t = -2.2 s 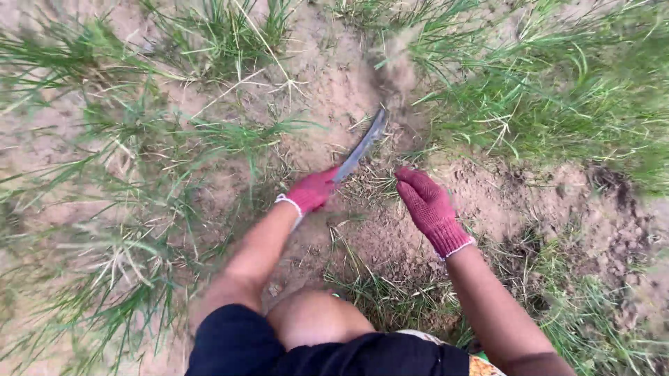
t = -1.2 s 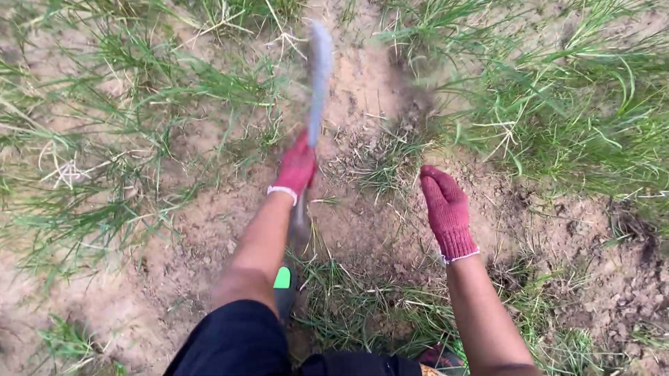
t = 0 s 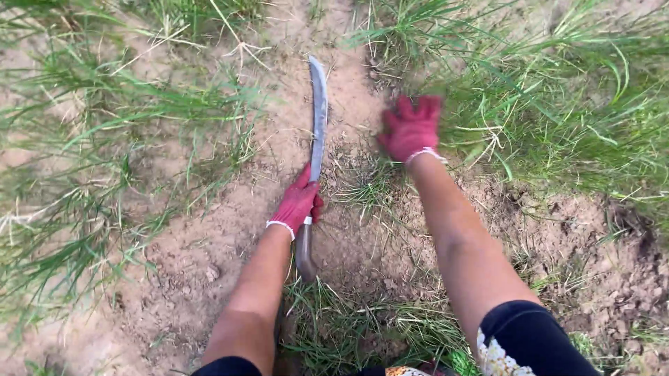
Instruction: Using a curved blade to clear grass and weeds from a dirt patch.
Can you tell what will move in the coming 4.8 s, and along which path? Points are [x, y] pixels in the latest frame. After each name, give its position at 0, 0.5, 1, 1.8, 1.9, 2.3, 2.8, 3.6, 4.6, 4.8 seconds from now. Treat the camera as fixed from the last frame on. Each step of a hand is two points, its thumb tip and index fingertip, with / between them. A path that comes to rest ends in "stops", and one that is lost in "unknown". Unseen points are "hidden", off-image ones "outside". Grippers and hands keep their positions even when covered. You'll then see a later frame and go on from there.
curved machete with brown handle: [316, 169] [348, 193] [323, 174] [369, 188] [344, 157] [360, 197] [334, 214] [336, 144] [404, 197] [362, 144]
left hand: [318, 186]/[310, 161] [343, 208]/[349, 186] [326, 193]/[326, 177] [359, 197]/[365, 180] [337, 164]/[336, 149] [346, 210]/[354, 191] [324, 228]/[325, 205] [346, 167]/[347, 160] [391, 193]/[394, 175] [371, 167]/[369, 146]
right hand: [379, 138]/[381, 109] [414, 150]/[421, 141] [422, 165]/[425, 159] [469, 211]/[469, 209] [484, 214]/[485, 211] [455, 173]/[474, 163] [446, 198]/[447, 192] [487, 204]/[514, 193] [470, 200]/[503, 186] [481, 198]/[517, 185]

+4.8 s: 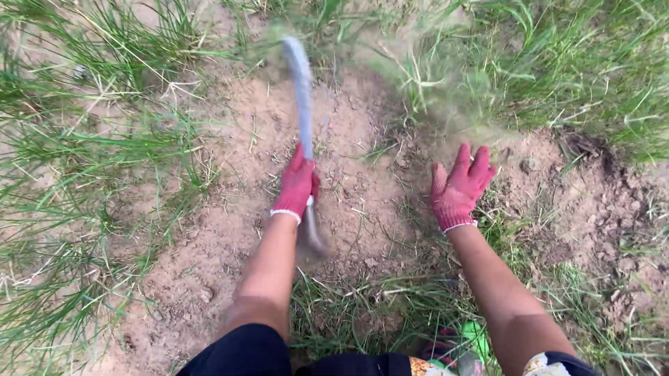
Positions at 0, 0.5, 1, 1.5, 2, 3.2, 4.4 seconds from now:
curved machete with brown handle: [306, 144] [349, 185] [355, 215] [313, 195] [284, 153] [281, 198] [312, 160]
left hand: [320, 164]/[315, 143] [341, 186]/[344, 181] [354, 229]/[357, 206] [312, 212]/[309, 187] [293, 170]/[279, 155] [278, 221]/[281, 203] [321, 178]/[320, 155]
right hand: [433, 165]/[465, 142] [432, 163]/[463, 141] [405, 168]/[433, 144] [372, 172]/[378, 148] [425, 178]/[436, 171] [435, 191]/[454, 176] [431, 200]/[456, 180]

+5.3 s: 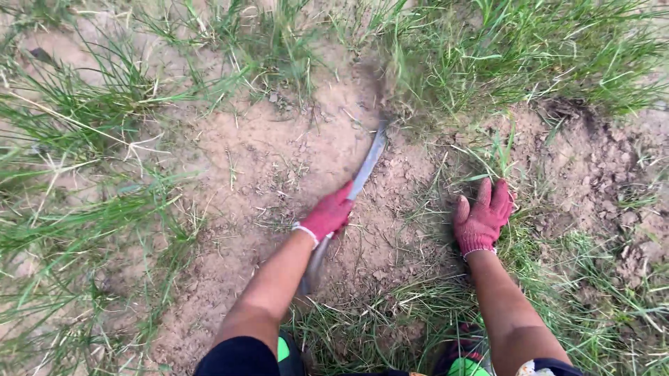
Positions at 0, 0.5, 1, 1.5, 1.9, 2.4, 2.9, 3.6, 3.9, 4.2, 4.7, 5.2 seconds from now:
curved machete with brown handle: [355, 189] [357, 185] [337, 182] [318, 187] [314, 174] [349, 205] [278, 153] [370, 187] [308, 138] [348, 179] [335, 169] [322, 144]
left hand: [342, 192]/[345, 178] [344, 197]/[346, 176] [334, 195]/[338, 173] [321, 196]/[322, 183] [316, 185]/[307, 164] [351, 217]/[349, 195] [285, 167]/[271, 150] [355, 193]/[353, 168] [323, 158]/[320, 150] [344, 181]/[348, 173] [333, 181]/[332, 159] [328, 160]/[314, 138]
right hand: [461, 198]/[488, 178] [463, 197]/[491, 177] [462, 197]/[493, 178] [405, 150]/[413, 125] [436, 168]/[439, 162] [453, 161]/[465, 156] [458, 171]/[473, 165] [454, 176]/[481, 152] [459, 175]/[489, 153] [462, 177]/[494, 156] [470, 174]/[498, 154] [470, 175]/[497, 155]

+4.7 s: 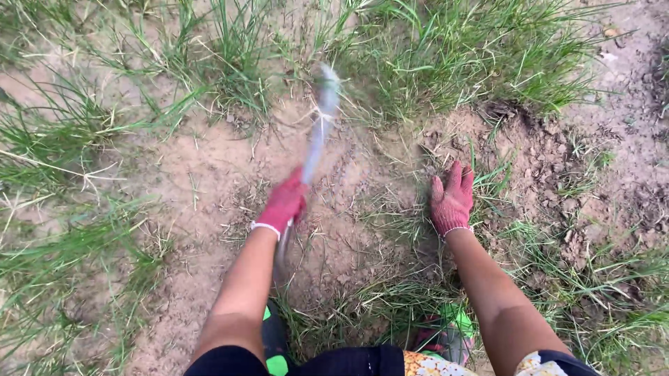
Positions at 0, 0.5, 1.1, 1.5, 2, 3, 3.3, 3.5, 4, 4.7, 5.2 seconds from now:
curved machete with brown handle: [307, 174] [294, 150] [352, 201] [329, 180] [335, 194] [313, 160] [316, 166] [320, 156] [341, 166] [316, 140] [355, 188]
left hand: [306, 186]/[305, 165] [300, 165]/[286, 144] [349, 215]/[350, 193] [332, 200]/[332, 186] [330, 202]/[322, 181] [321, 172]/[320, 166] [314, 178]/[311, 158] [324, 172]/[322, 155] [336, 166]/[338, 150] [310, 147]/[295, 130] [341, 191]/[342, 171]
right hand: [435, 180]/[460, 161] [435, 180]/[460, 162] [439, 179]/[463, 162] [443, 177]/[467, 161] [446, 177]/[469, 162] [442, 178]/[470, 165] [433, 182]/[459, 164] [433, 182]/[458, 164] [428, 187]/[451, 165] stops

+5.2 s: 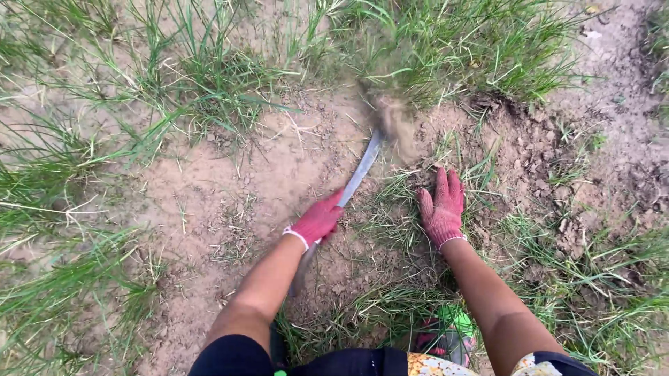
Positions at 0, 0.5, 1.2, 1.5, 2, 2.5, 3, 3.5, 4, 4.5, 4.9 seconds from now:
curved machete with brown handle: [346, 195] [348, 209] [274, 180] [300, 177] [308, 177] [245, 168] [331, 172] [319, 163] [325, 163] [330, 167] [342, 169]
left hand: [331, 199]/[332, 178] [343, 223]/[346, 203] [201, 249]/[203, 220] [255, 224]/[256, 225] [260, 215]/[260, 214] [186, 236]/[185, 225] [254, 214]/[258, 202] [276, 226]/[273, 212] [280, 229]/[272, 208] [275, 236]/[265, 211] [297, 216]/[289, 198]
right hand: [421, 192]/[443, 168] [413, 187]/[437, 161] [277, 170]/[303, 162] [303, 167]/[324, 158] [315, 170]/[332, 159] [247, 159]/[267, 149] [332, 165]/[356, 162] [318, 163]/[336, 145] [324, 159]/[343, 145] [324, 161]/[342, 148] [342, 157]/[358, 141]

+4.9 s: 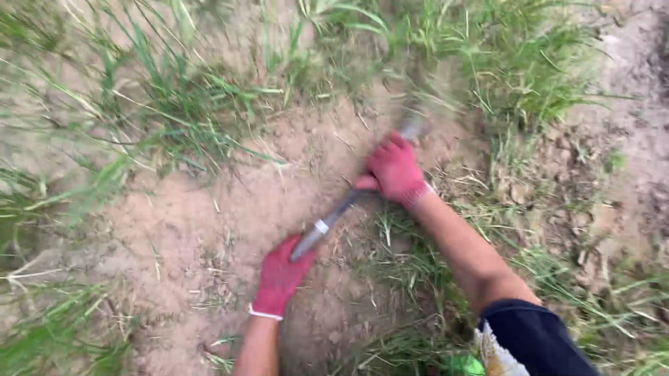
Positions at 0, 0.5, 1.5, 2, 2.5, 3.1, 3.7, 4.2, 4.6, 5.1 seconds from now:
curved machete with brown handle: [355, 193] [334, 184] [368, 189] [376, 178] [393, 211] [380, 234] [264, 88] [335, 111] [322, 115] [373, 154]
left hand: [309, 246]/[298, 226] [291, 247]/[276, 234] [316, 235]/[306, 215] [322, 225]/[311, 209] [361, 265]/[356, 246] [361, 263]/[358, 262] [286, 114]/[265, 92] [350, 137]/[348, 123] [336, 137]/[339, 136] [366, 154]/[363, 136]
right hand: [355, 181]/[370, 161] [331, 178]/[348, 162] [369, 178]/[384, 168] [376, 168]/[388, 159] [389, 210]/[410, 195] [456, 201]/[478, 173] [442, 210]/[464, 181] [441, 200]/[471, 182] [441, 202]/[473, 183] [443, 205]/[470, 186]

